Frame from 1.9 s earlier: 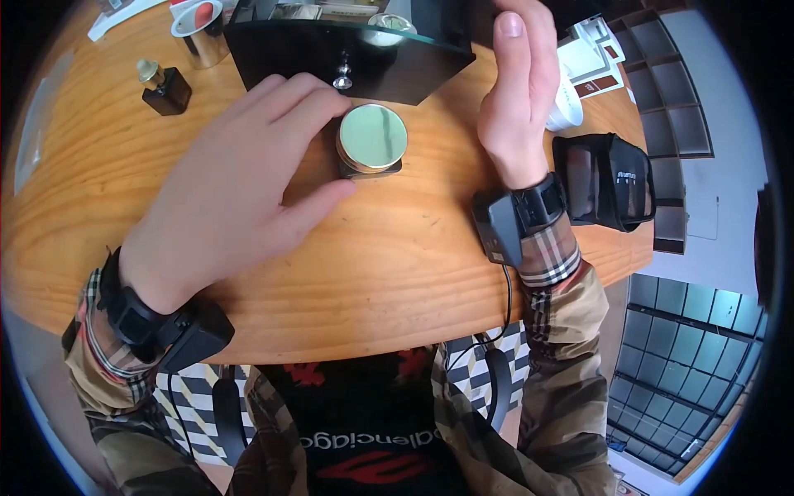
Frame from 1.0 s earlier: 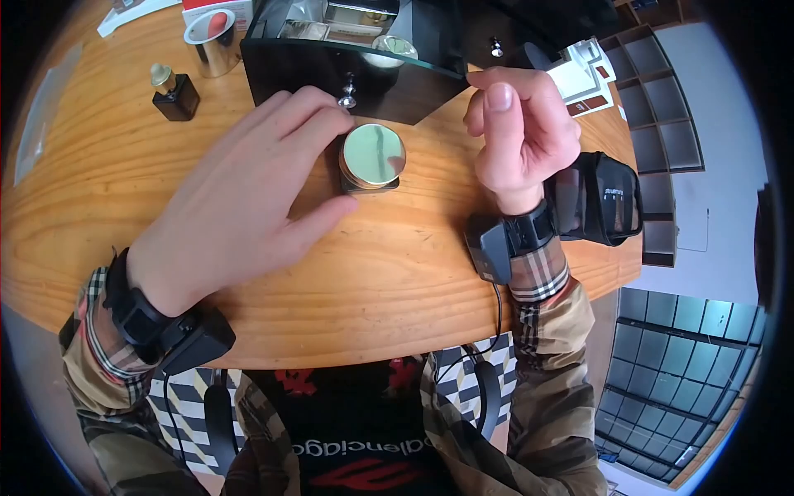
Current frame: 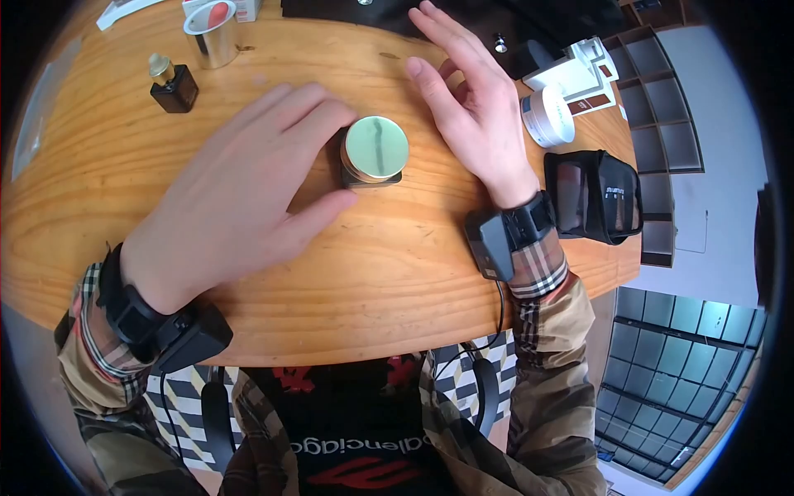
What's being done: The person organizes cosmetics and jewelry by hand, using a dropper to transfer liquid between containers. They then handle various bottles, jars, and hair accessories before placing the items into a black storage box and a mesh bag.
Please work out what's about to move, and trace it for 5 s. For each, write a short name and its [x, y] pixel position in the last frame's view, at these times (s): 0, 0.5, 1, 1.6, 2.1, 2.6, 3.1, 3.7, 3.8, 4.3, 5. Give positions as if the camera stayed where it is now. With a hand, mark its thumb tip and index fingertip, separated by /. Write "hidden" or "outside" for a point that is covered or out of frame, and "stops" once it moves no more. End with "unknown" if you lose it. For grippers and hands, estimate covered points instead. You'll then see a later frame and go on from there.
tall black pull-out jewelry compartment: [526, 25] [526, 25] [526, 25] [526, 25] [526, 25] [526, 25] [526, 25] [526, 25] [512, 44] [532, 53] [508, 40]
left hand: [334, 196]/[343, 122] [339, 191]/[350, 119] [339, 191]/[347, 120] [341, 188]/[356, 117] stops
right hand: [417, 67]/[424, 23] [415, 52]/[428, 1] [462, 35]/[474, 12] [456, 22]/outside [449, 27]/outside [443, 21]/outside [430, 36]/outside [474, 22]/outside [483, 21]/outside [498, 19]/outside [532, 11]/outside

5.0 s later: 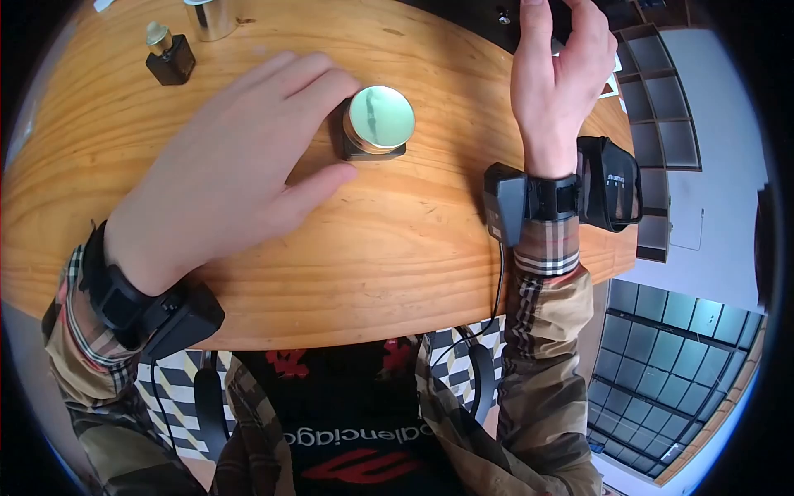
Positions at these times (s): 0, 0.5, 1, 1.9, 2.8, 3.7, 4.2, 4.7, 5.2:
tall black pull-out jewelry compartment: [514, 19] [534, 23] [538, 33] stops
right hand: outside outside/[560, 37] [581, 1]/[572, 14] outside/[558, 3] [589, 6]/[573, 27] [590, 5]/[572, 14] [588, 11]/[566, 32] [595, 22]/[581, 36] [592, 12]/[575, 26]

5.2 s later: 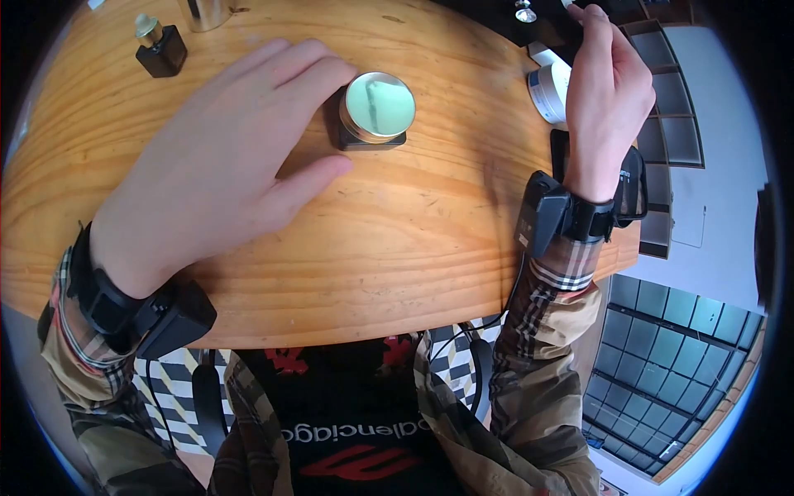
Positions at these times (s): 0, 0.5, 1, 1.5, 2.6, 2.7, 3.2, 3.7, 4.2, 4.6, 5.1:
gold floral hair clip with red beads: hidden hidden [593, 6] [665, 19] [465, 28] [461, 36] [432, 37] [424, 54] [425, 70] [433, 49] [470, 84]
left hand: [325, 157]/[343, 77] [322, 158]/[340, 76] [319, 159]/[336, 78] [325, 155]/[345, 71] [355, 66]/[377, 21] [358, 66]/[373, 26] [322, 30]/[334, 10] outside [416, 17]/[394, 4] outside [349, 58]/[365, 36]
right hand: [603, 2]/[584, 16] [606, 7]/[592, 7] [606, 13]/[616, 1] [682, 68]/[696, 73] [527, 41]/[585, 19] [525, 40]/[586, 22] [547, 43]/[589, 11] [501, 54]/[574, 8] [536, 38]/[582, 19] [553, 33]/[600, 15] [583, 92]/[644, 78]

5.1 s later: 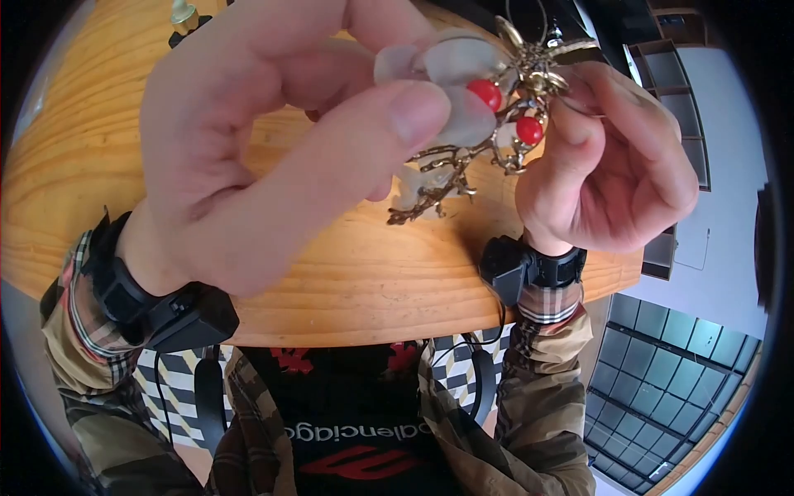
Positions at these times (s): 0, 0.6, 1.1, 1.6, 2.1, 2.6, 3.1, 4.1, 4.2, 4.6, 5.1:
gold floral hair clip with red beads: [478, 118] [482, 112] [454, 101] [466, 62] [431, 110] [418, 96] [410, 75] [426, 107] [429, 106] [427, 92] [440, 79]
left hand: [366, 91]/[383, 64] [349, 72]/[384, 68] [406, 93]/[411, 33] [303, 70]/outside outside [372, 8]/[326, 25] outside/[327, 26] outside/[371, 49] outside/[378, 40] outside outside
right hand: [586, 128]/[648, 114] [595, 104]/[648, 100] [584, 81]/[625, 67] [510, 123]/[559, 78] [506, 155]/[531, 102] [476, 164]/[491, 106] [489, 126]/[500, 90] [460, 193]/[505, 118] [457, 194]/[500, 119] [401, 216]/[448, 83] [412, 198]/[460, 90]

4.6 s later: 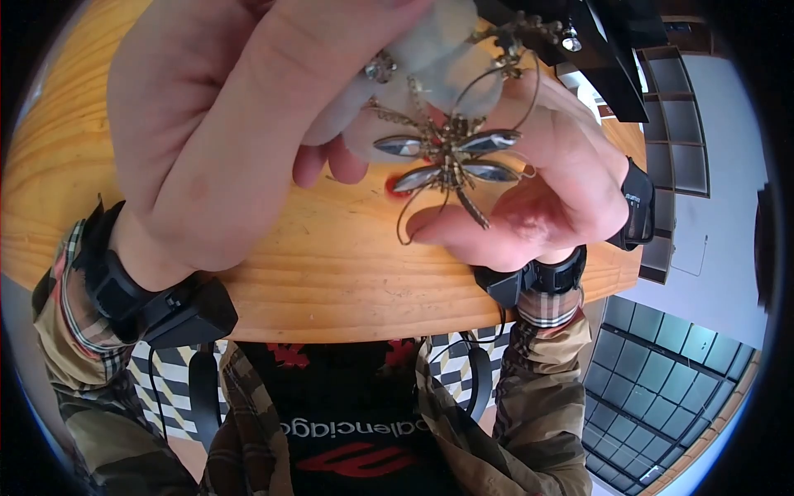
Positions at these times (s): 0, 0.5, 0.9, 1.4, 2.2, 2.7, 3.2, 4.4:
gold floral hair clip with red beads: [437, 105] [449, 88] [456, 70] [463, 77] [571, 121] [548, 137] [534, 128] [475, 44]
left hand: outside outside outside outside [566, 101]/outside [506, 73]/[438, 4] [394, 39]/outside unknown
right hand: [401, 229]/[459, 95] [413, 210]/[469, 100] [414, 205]/[503, 66] [443, 316]/[502, 87] [622, 192]/[503, 142] [520, 257]/[518, 154] [511, 263]/[518, 179] [509, 115]/[630, 122]

